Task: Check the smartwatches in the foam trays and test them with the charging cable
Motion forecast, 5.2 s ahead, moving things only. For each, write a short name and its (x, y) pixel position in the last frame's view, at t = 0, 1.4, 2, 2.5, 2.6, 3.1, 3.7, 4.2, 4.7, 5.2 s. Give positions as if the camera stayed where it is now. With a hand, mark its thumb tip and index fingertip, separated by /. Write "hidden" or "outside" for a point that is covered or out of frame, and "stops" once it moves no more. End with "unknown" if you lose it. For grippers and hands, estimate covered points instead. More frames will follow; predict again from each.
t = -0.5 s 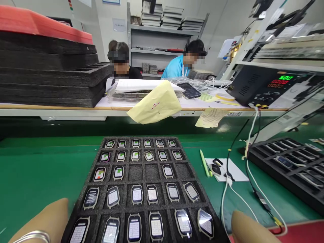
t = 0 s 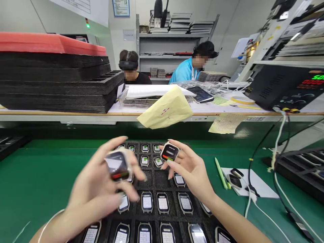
silver smartwatch body: (170, 153) (165, 161) (166, 165) (163, 165) (163, 167) (163, 167) (162, 166) (158, 178) (161, 174) (161, 174)
silver smartwatch body: (117, 166) (142, 161) (139, 162) (141, 160) (140, 160) (139, 160) (141, 163) (142, 179) (144, 175) (144, 175)
silver smartwatch body: (179, 180) (179, 180) (179, 180) (179, 180) (179, 180) (179, 180) (179, 180) (179, 180) (179, 180) (172, 175)
left hand: (134, 182)/(133, 142) (150, 167)/(146, 141) (147, 160)/(148, 144) (149, 166)/(144, 140) (149, 165)/(143, 141) (147, 167)/(143, 141) (149, 174)/(145, 145) (146, 187)/(148, 173) (121, 172)/(126, 168) (98, 206)/(99, 195)
right hand: (168, 160)/(169, 140) (167, 166)/(163, 147) (169, 164)/(162, 151) (162, 174)/(159, 151) (162, 176)/(159, 151) (163, 176)/(159, 152) (159, 176)/(156, 151) (161, 184)/(156, 169) (177, 182)/(174, 172) (171, 177)/(172, 169)

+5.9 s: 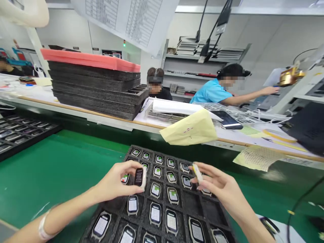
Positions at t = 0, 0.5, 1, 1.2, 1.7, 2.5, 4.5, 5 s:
silver smartwatch body: (197, 174) (196, 170) (193, 173) (194, 172) (233, 176) (201, 179) hidden hidden
silver smartwatch body: (140, 178) (165, 165) (169, 174) (167, 177) (165, 177) (169, 174) hidden hidden
left hand: (142, 188)/(144, 169) (166, 173)/(166, 156) (165, 183)/(169, 158) (166, 184)/(170, 158) (167, 183)/(171, 158) (165, 171)/(170, 159) unknown
right hand: (198, 177)/(194, 164) (181, 175)/(186, 158) (186, 173)/(184, 160) (192, 170)/(187, 159) (240, 171)/(232, 157) (192, 173)/(187, 165) unknown

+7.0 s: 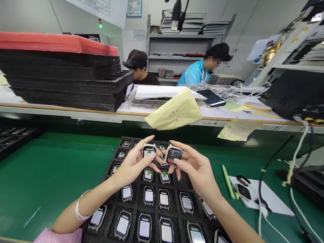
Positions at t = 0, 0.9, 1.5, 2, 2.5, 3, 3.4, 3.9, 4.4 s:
silver smartwatch body: (174, 156) (175, 157) (171, 156) (173, 166) (176, 177) (176, 177) hidden hidden hidden
silver smartwatch body: (149, 153) (147, 152) (145, 151) (133, 164) (109, 189) (106, 184) (106, 184) hidden hidden
silver smartwatch body: (127, 192) (127, 192) (127, 192) (127, 192) (127, 192) (128, 192) (130, 187) (144, 156) (147, 154)
silver smartwatch body: (149, 195) (149, 195) (149, 195) (149, 195) (149, 195) (148, 193) (163, 175) (168, 163) (171, 165)
left hand: (157, 152)/(157, 135) (156, 155)/(156, 136) (156, 159)/(153, 134) (140, 174)/(139, 149) (112, 195)/(115, 181) (126, 199)/(128, 185) (132, 192)/(133, 181) (152, 166)/(146, 148) (151, 162)/(153, 145)
right hand: (175, 157)/(171, 140) (176, 153)/(171, 141) (171, 164)/(169, 140) (172, 172)/(169, 158) (170, 186)/(166, 172) (148, 203)/(147, 188) (159, 187)/(156, 164) (168, 168)/(166, 149) (174, 156)/(165, 150)

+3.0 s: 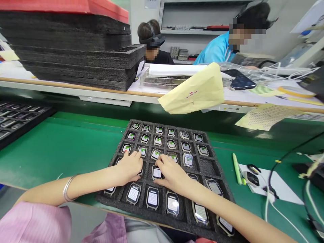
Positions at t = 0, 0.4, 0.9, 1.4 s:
silver smartwatch body: (138, 170) (143, 165) (168, 135) (166, 133)
silver smartwatch body: (157, 173) (180, 157) (189, 145) (188, 147)
left hand: (137, 175)/(139, 164) (144, 170)/(145, 161) (168, 148)/(163, 130) (167, 144)/(170, 128)
right hand: (158, 180)/(157, 168) (174, 167)/(171, 146) (185, 151)/(183, 132) (193, 140)/(181, 134)

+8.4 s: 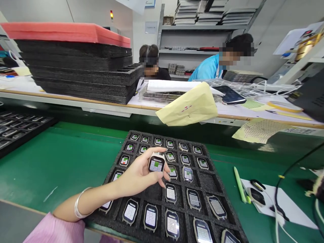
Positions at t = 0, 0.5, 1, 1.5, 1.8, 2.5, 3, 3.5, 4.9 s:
silver smartwatch body: (156, 165) (157, 164) (154, 160) (144, 147) (142, 146) (146, 149) (147, 152) (144, 160) (127, 177)
silver smartwatch body: hidden hidden (227, 176) (175, 163) (174, 167) (177, 168) (174, 168) (166, 171) hidden
left hand: (167, 173)/(168, 150) (166, 180)/(167, 148) (166, 173)/(163, 144) (155, 156)/(152, 132) (151, 154)/(150, 131) (154, 160)/(154, 136) (158, 163)/(156, 137) (154, 174)/(153, 143) unknown

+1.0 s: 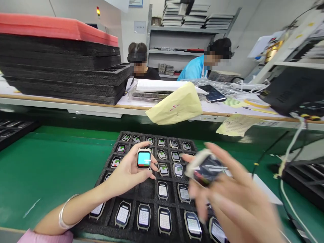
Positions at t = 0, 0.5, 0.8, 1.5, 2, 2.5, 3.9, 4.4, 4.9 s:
silver smartwatch body: (144, 159) (134, 147) (131, 146) (136, 149) (137, 152) (135, 160) (119, 178) stops
silver smartwatch body: (207, 169) (162, 160) (162, 165) (166, 165) (162, 165) (156, 169) hidden hidden (137, 188)
silver smartwatch body: (163, 190) (163, 190) (163, 190) (163, 190) (163, 190) (163, 190) hidden hidden (137, 140)
silver smartwatch body: (184, 193) (184, 193) (184, 193) (184, 193) (184, 193) hidden hidden hidden (167, 143)
left hand: (155, 170)/(152, 142) (145, 155)/(141, 132) (141, 153)/(139, 130) (144, 159)/(143, 135) (147, 162)/(146, 137) (144, 173)/(143, 143) unknown
right hand: (199, 176)/(196, 146) (163, 167)/(160, 144) (164, 161)/(157, 149) (166, 160)/(160, 149) (162, 172)/(160, 148) (156, 176)/(152, 154) unknown

